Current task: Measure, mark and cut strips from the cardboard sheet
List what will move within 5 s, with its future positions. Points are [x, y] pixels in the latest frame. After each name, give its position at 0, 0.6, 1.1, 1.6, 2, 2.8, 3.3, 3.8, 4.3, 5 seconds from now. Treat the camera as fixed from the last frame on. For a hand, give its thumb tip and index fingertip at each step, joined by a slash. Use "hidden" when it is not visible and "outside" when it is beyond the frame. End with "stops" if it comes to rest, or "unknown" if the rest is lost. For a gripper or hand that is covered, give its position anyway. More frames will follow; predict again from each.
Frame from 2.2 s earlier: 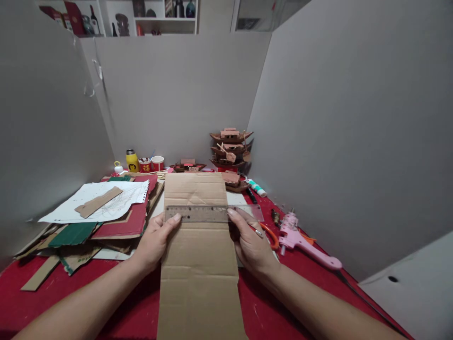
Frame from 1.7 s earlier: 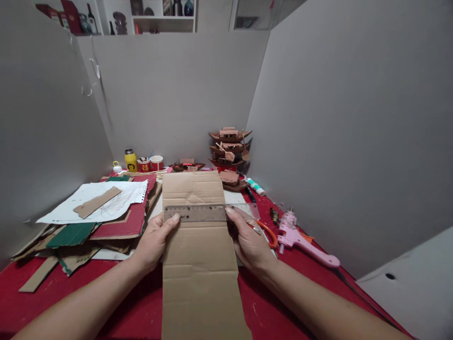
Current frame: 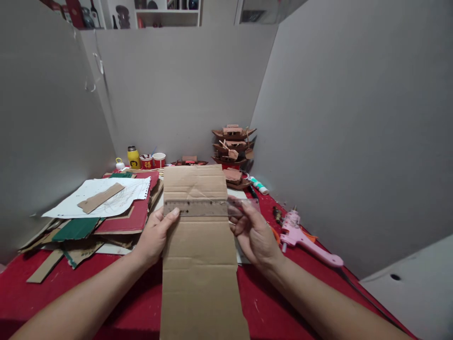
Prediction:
brown cardboard sheet: [198, 234] [196, 236] [198, 235] [210, 234] [216, 226] [208, 216] [207, 217] [208, 219] [200, 210] [196, 212]
clear plastic ruler: [212, 208] [209, 205] [210, 208] [223, 207] [230, 198] [224, 206] [224, 207] [222, 207] [213, 203] [208, 207]
red pencil: [244, 213] [257, 209] [246, 216] [258, 222] [264, 214] [261, 219] [259, 217] [257, 217] [252, 208] [246, 199]
left hand: [183, 209]/[186, 206] [181, 208]/[182, 205] [183, 210]/[185, 207] [173, 201]/[187, 213] [191, 226]/[192, 229] [183, 214]/[189, 210] [183, 216]/[188, 210] [183, 216]/[188, 211] [179, 208]/[181, 208] [178, 210]/[177, 211]
right hand: [241, 200]/[230, 198] [239, 200]/[236, 199] [230, 205]/[224, 206] [230, 205]/[227, 203] [238, 198]/[236, 196] [234, 203]/[230, 201] stops

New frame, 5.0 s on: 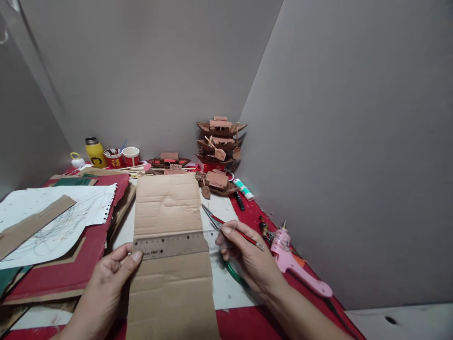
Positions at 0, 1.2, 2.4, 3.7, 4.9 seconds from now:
brown cardboard sheet: [171, 250] [167, 262] [167, 263] [173, 281] [189, 282]
clear plastic ruler: [188, 244] [186, 249] [186, 250] [204, 215] [214, 213]
red pencil: [237, 232] [240, 238] [232, 241] [260, 224] [266, 217]
left hand: [144, 254]/[145, 246] [138, 257]/[146, 248] [138, 258]/[147, 244] [145, 283]/[155, 228] [175, 209]/[182, 209]
right hand: [222, 226]/[222, 233] [218, 241]/[216, 226] [215, 256]/[207, 237] [235, 235]/[230, 212] [242, 230]/[236, 208]

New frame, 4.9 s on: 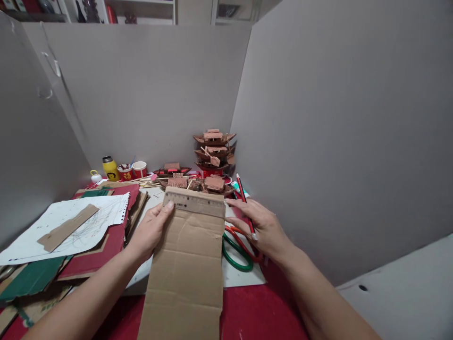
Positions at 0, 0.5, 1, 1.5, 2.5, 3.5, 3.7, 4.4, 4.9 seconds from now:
brown cardboard sheet: [190, 253] [186, 251] [188, 255] [192, 255] [193, 259] [199, 261] [199, 263] [187, 254] [179, 249]
clear plastic ruler: [207, 205] [204, 208] [206, 208] [209, 207] [211, 210] [217, 216] [218, 217] [223, 200] [195, 244]
red pencil: [246, 206] [270, 209] [252, 226] [262, 226] [259, 225] [257, 212] [256, 212] [271, 204] [237, 230]
left hand: [177, 202]/[183, 204] [168, 200]/[175, 201] [169, 203]/[177, 203] [173, 204]/[179, 205] [175, 207]/[179, 207] [185, 212]/[191, 212] [185, 212]/[190, 213] [179, 261]/[180, 246] [173, 255]/[174, 243]
right hand: [230, 217]/[224, 201] [257, 201]/[254, 194] [237, 212]/[229, 208] [242, 208]/[233, 209] [241, 210]/[231, 211] [236, 212]/[234, 215] [235, 212]/[235, 216] [249, 206]/[249, 206] [217, 233]/[220, 238]

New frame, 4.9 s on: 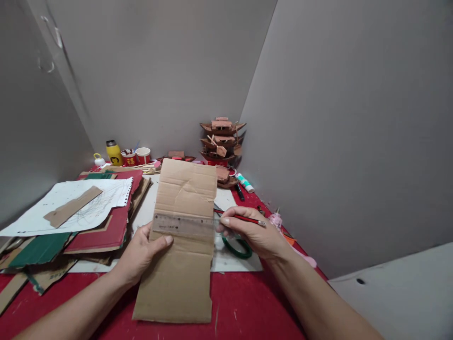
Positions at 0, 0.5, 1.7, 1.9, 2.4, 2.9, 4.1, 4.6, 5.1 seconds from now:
brown cardboard sheet: [181, 231] [181, 232] [182, 234] [182, 235] [182, 248] [181, 259] [187, 261] [190, 256] [190, 256]
clear plastic ruler: [197, 228] [197, 227] [199, 228] [199, 228] [205, 200] [209, 201] [211, 203] [202, 213] [201, 227]
red pencil: [241, 217] [238, 218] [240, 219] [238, 219] [244, 205] [243, 205] [237, 208] [226, 215] [220, 225]
left hand: [175, 237]/[176, 226] [174, 238]/[176, 228] [173, 228]/[176, 224] [172, 228]/[177, 225] [172, 229]/[175, 232] [168, 268]/[171, 243] [166, 261]/[162, 239] [176, 231]/[178, 213] [191, 240]/[190, 215]
right hand: [221, 219]/[223, 224] [217, 218]/[219, 224] [217, 221]/[220, 228] [217, 220]/[220, 227] [226, 203]/[229, 209] [227, 201]/[226, 204] [222, 210]/[221, 199] [215, 220]/[213, 206] [203, 230]/[202, 221]

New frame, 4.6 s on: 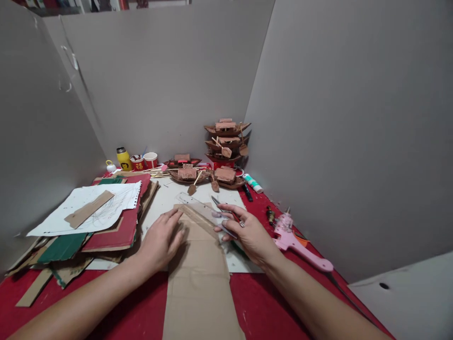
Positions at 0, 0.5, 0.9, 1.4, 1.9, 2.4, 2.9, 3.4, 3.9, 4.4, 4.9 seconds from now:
clear plastic ruler: [207, 213] [206, 228] [203, 237] [199, 240] [199, 239] [199, 240] [198, 242] [199, 241] [198, 241] [197, 243] [200, 237]
red pencil: [231, 215] [225, 225] [219, 242] [216, 249] [221, 227] [218, 223] [217, 231] [219, 232] [239, 212] [235, 213] [219, 229]
left hand: [183, 232]/[184, 214] [198, 240]/[196, 216] [200, 247]/[201, 222] [202, 250]/[202, 225] [203, 253]/[201, 224] [204, 256]/[200, 225] [201, 260]/[201, 225] [200, 250]/[200, 222] [198, 249]/[198, 223] [188, 242]/[201, 225] [193, 236]/[194, 223]
right hand: [219, 220]/[218, 206] [208, 230]/[208, 221] [204, 245]/[199, 245] [204, 258]/[199, 247] [212, 238]/[209, 216] [212, 234]/[207, 213] [212, 243]/[206, 220] [213, 244]/[207, 222] [239, 224]/[229, 205] [228, 226]/[222, 206] [216, 247]/[204, 222]

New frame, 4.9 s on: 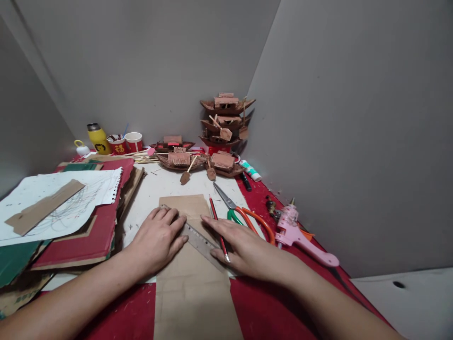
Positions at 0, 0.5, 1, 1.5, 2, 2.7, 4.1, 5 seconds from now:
brown cardboard sheet: [190, 260] [170, 263] [177, 271] [184, 286] [185, 288] [186, 283] [181, 261] [181, 261]
clear plastic ruler: [195, 237] [196, 234] [199, 235] [199, 252] [201, 257] [199, 213] [199, 218] [196, 217]
red pencil: [219, 228] [221, 233] [218, 217] [217, 226] [221, 241] [227, 216] [256, 215] [228, 204]
left hand: [187, 236]/[187, 220] [181, 228]/[175, 215] [188, 231]/[176, 214] [182, 276]/[171, 240] [179, 305]/[170, 254] [185, 326]/[176, 265] [181, 244]/[177, 219] [183, 244]/[178, 219]
right hand: [216, 249]/[200, 219] [216, 252]/[200, 222] [210, 238]/[204, 209] [213, 258]/[201, 220] [232, 265]/[205, 249] [223, 239]/[203, 215] [253, 231]/[240, 209] [219, 212]/[211, 199]

